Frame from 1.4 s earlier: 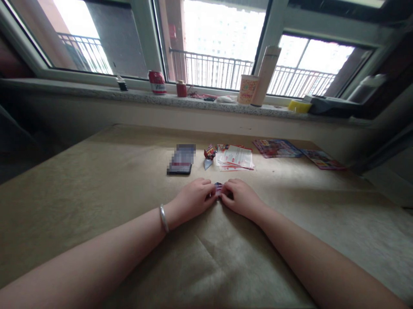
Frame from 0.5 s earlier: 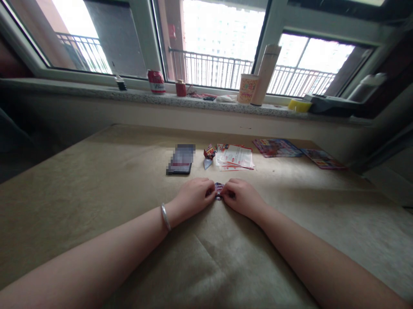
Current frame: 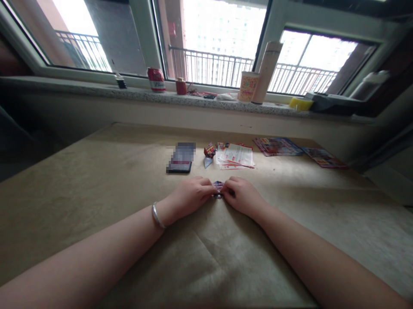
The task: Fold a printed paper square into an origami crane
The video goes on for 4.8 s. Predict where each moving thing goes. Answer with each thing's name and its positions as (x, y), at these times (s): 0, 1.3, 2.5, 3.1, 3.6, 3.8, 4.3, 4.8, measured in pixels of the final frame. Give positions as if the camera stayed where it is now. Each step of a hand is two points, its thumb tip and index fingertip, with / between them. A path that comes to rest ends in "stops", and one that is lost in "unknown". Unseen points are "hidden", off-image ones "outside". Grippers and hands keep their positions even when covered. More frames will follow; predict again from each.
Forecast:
left hand: (213, 193)/(219, 193) (214, 195)/(216, 194) (204, 198)/(204, 201) (213, 199)/(215, 196) (217, 201)/(214, 193) (219, 208)/(215, 195) (215, 198)/(220, 194) (217, 197)/(213, 198)
right hand: (224, 192)/(223, 194) (227, 195)/(221, 196) (235, 197)/(228, 199) (231, 197)/(226, 198) (230, 196)/(219, 191) (227, 195)/(219, 191) (223, 200)/(221, 198) (222, 196)/(222, 198)

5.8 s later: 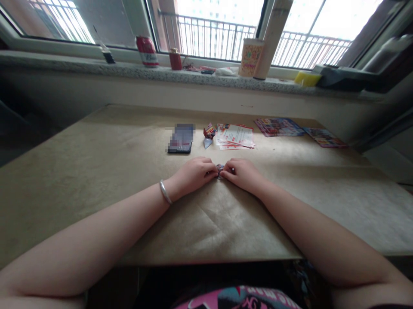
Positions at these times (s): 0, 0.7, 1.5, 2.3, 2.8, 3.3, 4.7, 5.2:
left hand: (217, 174)/(215, 176) (214, 175)/(215, 176) (214, 176)/(218, 176) (214, 172)/(217, 172) (215, 173)/(218, 172) (214, 173)/(218, 173) (212, 170)/(216, 159) (213, 175)/(215, 167)
right hand: (222, 173)/(227, 176) (223, 173)/(228, 176) (224, 175)/(224, 175) (225, 171)/(222, 172) (226, 172)/(222, 174) (227, 172)/(222, 174) (229, 175)/(226, 176) (224, 173)/(221, 170)

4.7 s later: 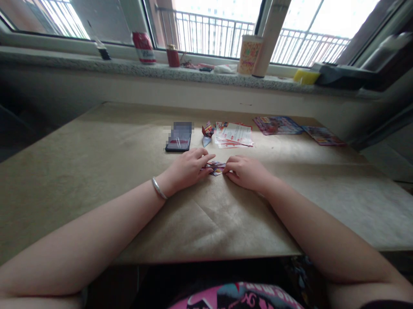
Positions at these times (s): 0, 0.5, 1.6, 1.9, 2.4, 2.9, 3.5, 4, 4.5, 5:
left hand: (211, 169)/(215, 157) (212, 173)/(214, 166) (212, 177)/(213, 166) (212, 177)/(215, 165) (213, 169)/(213, 169) (213, 172)/(215, 173) (214, 174)/(217, 175) (214, 175)/(213, 175) (215, 173)/(209, 175) (214, 170)/(210, 173)
right hand: (228, 173)/(224, 174) (222, 172)/(220, 168) (220, 178)/(216, 166) (220, 176)/(221, 171) (222, 171)/(221, 173) (220, 173)/(220, 172) (222, 174)/(218, 175) (222, 175)/(222, 175) (219, 174)/(217, 174) (221, 171)/(221, 173)

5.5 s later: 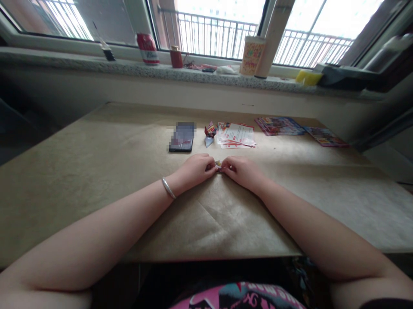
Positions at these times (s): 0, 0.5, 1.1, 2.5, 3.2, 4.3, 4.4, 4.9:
left hand: (217, 169)/(211, 173) (216, 170)/(218, 171) (216, 172)/(216, 172) (212, 173)/(217, 173) (210, 174)/(205, 176) (213, 175)/(210, 175) (213, 174)/(211, 175) (212, 175)/(204, 178)
right hand: (224, 170)/(222, 170) (224, 171)/(222, 172) (225, 170)/(222, 172) (225, 171)/(220, 173) (227, 173)/(225, 173) (231, 173)/(227, 176) stops

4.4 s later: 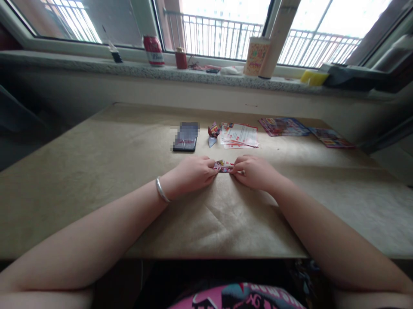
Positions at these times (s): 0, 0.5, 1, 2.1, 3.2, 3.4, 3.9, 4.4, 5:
left hand: (216, 174)/(214, 174) (215, 175)/(208, 177) (216, 173)/(218, 171) (223, 181)/(224, 167) (220, 174)/(218, 174) (219, 176)/(215, 176) (219, 174)/(216, 176) (220, 174)/(217, 175) (222, 172)/(217, 174)
right hand: (235, 173)/(231, 175) (235, 172)/(232, 173) (233, 169)/(230, 168) (231, 170)/(226, 167) (223, 176)/(224, 175) (222, 176)/(224, 176) (222, 176)/(224, 176) (221, 175)/(223, 176) (224, 173)/(227, 174)

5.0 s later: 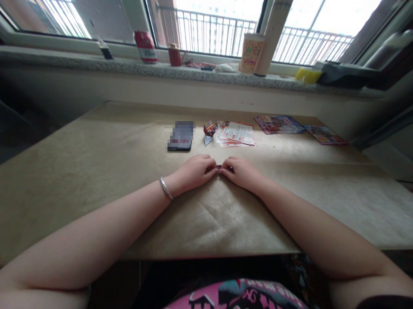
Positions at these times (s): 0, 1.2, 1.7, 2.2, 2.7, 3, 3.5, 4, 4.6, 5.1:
left hand: (218, 171)/(213, 173) (216, 171)/(215, 170) (213, 171)/(216, 173) (215, 171)/(217, 173) (215, 171)/(217, 173) (215, 172)/(217, 174) (214, 174)/(217, 174) (213, 174)/(213, 176) stops
right hand: (221, 171)/(223, 173) (225, 173)/(223, 172) (224, 173)/(224, 173) (225, 170)/(222, 171) (225, 171)/(221, 172) (225, 171)/(221, 173) (227, 172)/(222, 173) (225, 174)/(225, 176) (228, 172)/(223, 175) (232, 173)/(226, 176)

